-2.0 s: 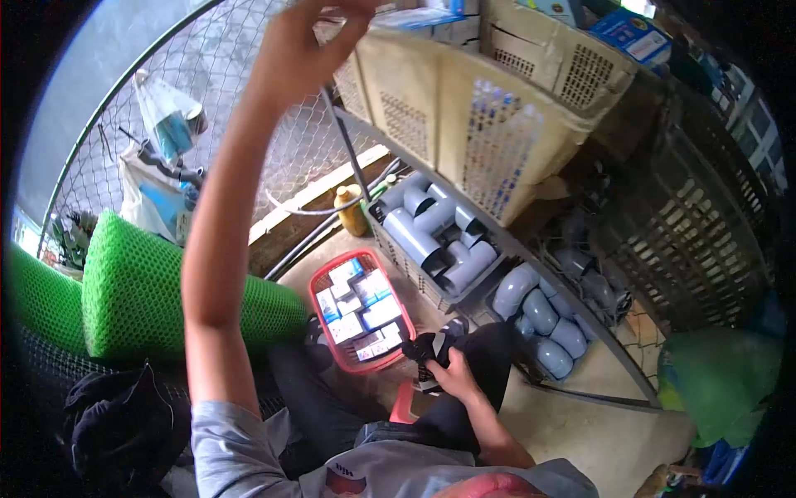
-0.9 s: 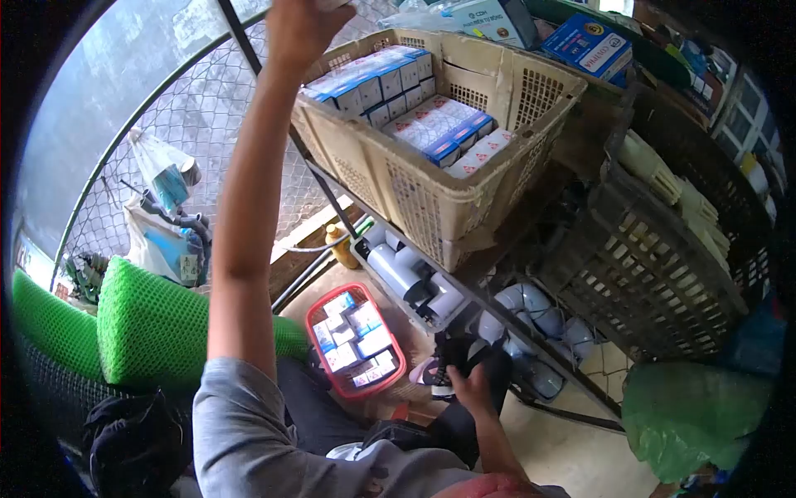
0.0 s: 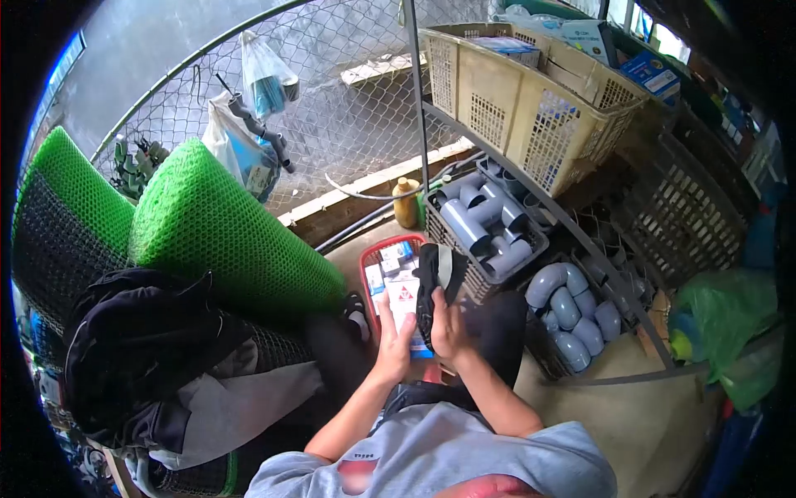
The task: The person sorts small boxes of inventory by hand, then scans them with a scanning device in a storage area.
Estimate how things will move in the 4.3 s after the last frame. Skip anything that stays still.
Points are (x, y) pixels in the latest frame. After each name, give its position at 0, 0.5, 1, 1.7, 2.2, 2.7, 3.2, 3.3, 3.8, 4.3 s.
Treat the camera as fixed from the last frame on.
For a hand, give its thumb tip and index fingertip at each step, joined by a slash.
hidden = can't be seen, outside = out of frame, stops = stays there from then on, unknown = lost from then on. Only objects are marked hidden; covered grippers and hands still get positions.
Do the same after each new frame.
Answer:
black and grey cloth: (435, 280) (408, 293) (390, 310) (431, 312) (409, 330) (392, 335) (409, 320) (392, 314) (476, 319) (500, 315)
small white and blue box: (405, 311) (391, 315) (401, 322) (414, 331) (388, 305) (371, 310) (365, 311) (356, 305) (394, 333) (397, 324)
left hand: (404, 309)/(383, 283) (383, 321)/(373, 296) (410, 329)/(404, 310) (410, 337)/(404, 305) (390, 305)/(377, 290) (378, 316)/(378, 301) (398, 317)/(334, 300) (391, 308)/(327, 297) (399, 326)/(376, 313) (403, 324)/(385, 305)
right hand: (420, 313)/(422, 286) (401, 319)/(400, 296) (404, 323)/(391, 304) (435, 305)/(420, 301) (398, 328)/(405, 299) (398, 341)/(402, 310) (409, 312)/(399, 300) (406, 312)/(401, 300) (475, 318)/(477, 329) (498, 313)/(502, 312)

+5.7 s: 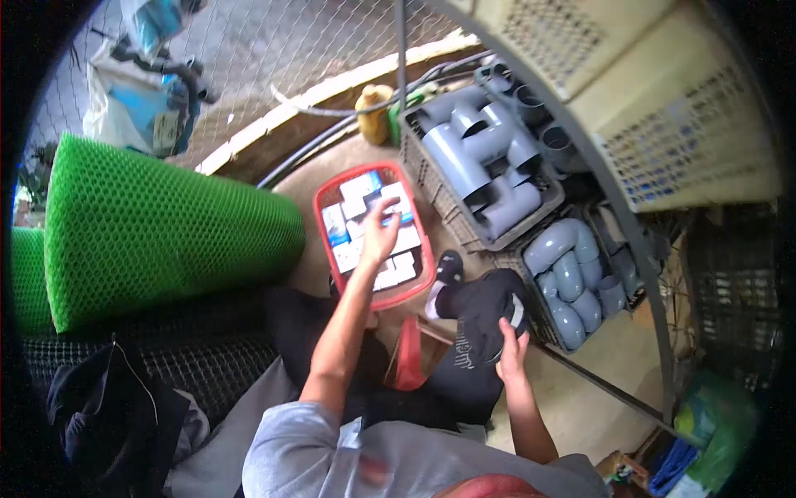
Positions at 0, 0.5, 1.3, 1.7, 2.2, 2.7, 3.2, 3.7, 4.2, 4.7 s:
black and grey cloth: (504, 314) (531, 321) (543, 312) (531, 307) (548, 275) (389, 393) (381, 407) (382, 388) (374, 358) (403, 357)
small white and blue box: hidden hidden outside hidden (557, 11) (351, 373) (367, 374) (362, 395) (343, 343) (345, 367)
right hand: (504, 321)/(505, 309) (529, 325)/(523, 331) (549, 324)/(541, 326) (533, 323)/(528, 322) (557, 312)/(545, 274) (387, 424)/(354, 409) (384, 417)/(370, 389) (385, 387)/(372, 356) (384, 374)/(377, 344) (420, 358)/(402, 345)

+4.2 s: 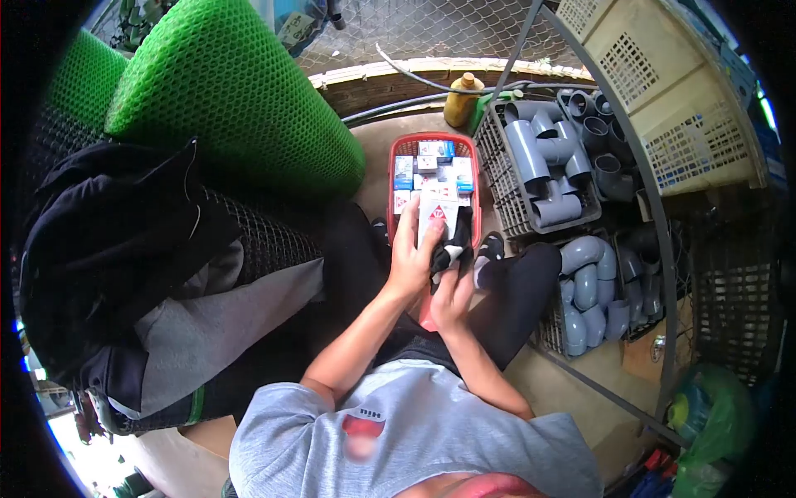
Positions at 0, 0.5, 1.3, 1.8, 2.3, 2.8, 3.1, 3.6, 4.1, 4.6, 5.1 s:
black and grey cloth: (453, 247) (474, 256) (493, 218) (470, 201) (460, 220) (446, 230) (445, 231) (443, 231) (450, 231) (458, 226) (470, 229)
small white and blue box: (437, 219) (438, 233) (465, 200) (453, 193) (445, 183) (449, 178) (447, 171) (447, 172) (448, 177) (443, 167) (444, 167)
left hand: (442, 224)/(424, 196) (462, 256)/(414, 213) (467, 209)/(454, 192) (445, 187)/(435, 184) (447, 190)/(435, 184) (446, 186)/(435, 178) (448, 178)/(433, 173) (444, 177)/(434, 175) (439, 183)/(433, 176) (456, 180)/(435, 171) (455, 180)/(433, 171)
right hand: (459, 261)/(456, 238) (490, 259)/(476, 246) (481, 225)/(481, 221) (465, 204)/(466, 212) (460, 222)/(465, 222) (448, 236)/(448, 233) (447, 236)/(446, 231) (444, 236)/(444, 236) (450, 235)/(450, 234) (457, 230)/(456, 227) (470, 232)/(469, 231)

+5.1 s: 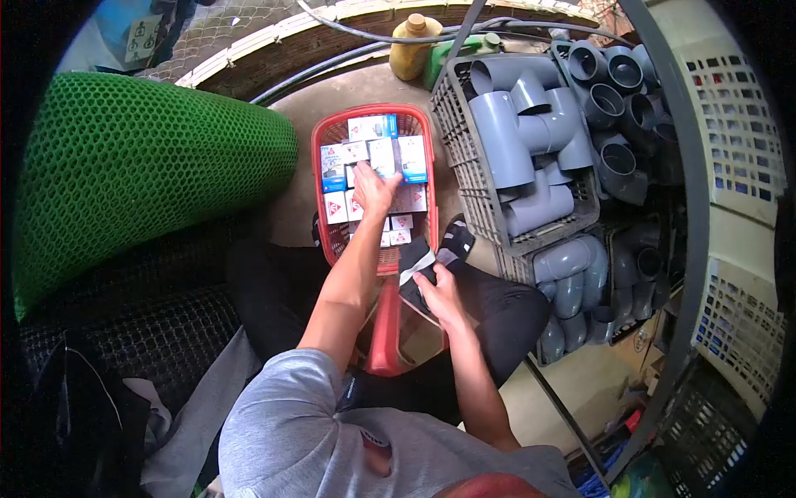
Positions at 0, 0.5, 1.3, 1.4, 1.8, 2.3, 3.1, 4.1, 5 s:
black and grey cloth: (415, 268) (420, 199) (418, 205) (411, 213) (404, 216) (482, 332) (516, 358) (577, 424) (427, 483)
left hand: (399, 177)/(368, 167) (402, 178)/(383, 147) (398, 191)/(388, 151) (396, 190)/(386, 151) (378, 211)/(393, 205) (463, 367)/(486, 325) unknown
right hand: (415, 275)/(416, 268) (419, 202)/(424, 167) (418, 212)/(430, 180) (413, 217)/(422, 200) (403, 230)/(414, 205) (491, 318)/(480, 287) (534, 361)/(525, 327) (596, 423)/(601, 397) (453, 497)/(483, 461)

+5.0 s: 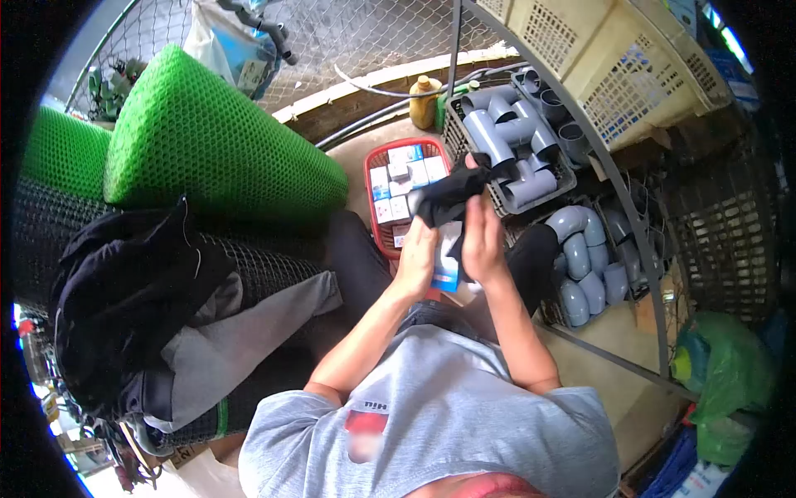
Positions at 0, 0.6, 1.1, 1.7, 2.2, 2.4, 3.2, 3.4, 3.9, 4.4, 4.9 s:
black and grey cloth: (450, 195) (464, 237) (446, 239) (434, 245) (493, 227) (528, 229) (551, 228) (550, 227) (546, 228) (547, 223) (544, 219)
small white and blue box: (446, 253) (429, 238) (438, 259) (415, 233) (449, 233) (426, 163) (423, 138) (411, 136) (386, 144) (378, 147) (381, 154)
left hand: (429, 219)/(435, 193) (417, 223)/(417, 196) (447, 264)/(440, 211) (399, 215)/(412, 214) (465, 257)/(430, 209) (439, 171)/(414, 144) (418, 144)/(421, 129) (406, 143)/(406, 128) (386, 151)/(383, 135) (379, 156)/(379, 140) (379, 163)/(382, 146)
right hand: (469, 203)/(471, 165) (443, 258)/(441, 228) (453, 225)/(446, 216) (428, 257)/(444, 235) (480, 224)/(473, 230) (526, 224)/(526, 223) (541, 225)/(544, 224) (539, 223)/(542, 223) (535, 222)/(547, 229) (534, 217)/(548, 226) (530, 217)/(539, 220)

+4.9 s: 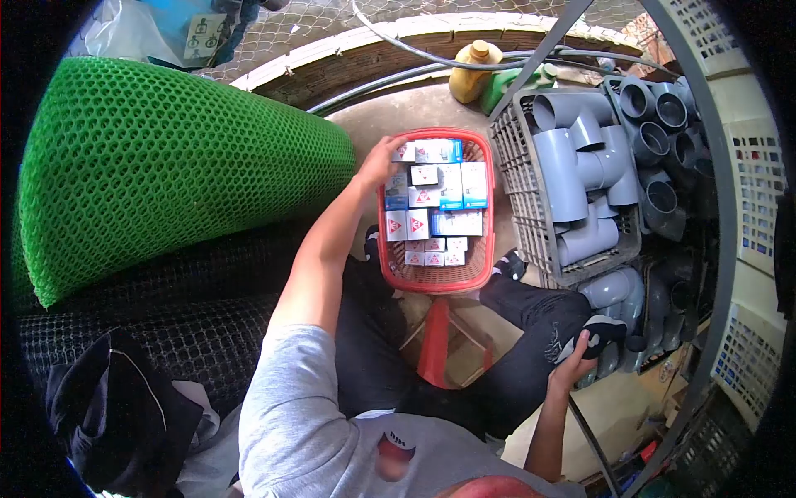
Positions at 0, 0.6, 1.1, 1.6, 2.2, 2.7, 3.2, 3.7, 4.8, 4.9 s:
left hand: (397, 165)/(406, 140) (400, 161)/(402, 140) (401, 158)/(399, 137) (399, 164)/(405, 137) (420, 155)/(402, 139) (409, 143)/(390, 135) (395, 141)/(376, 131) (391, 158)/(385, 137) (406, 149)/(379, 145) (412, 151)/(385, 145)

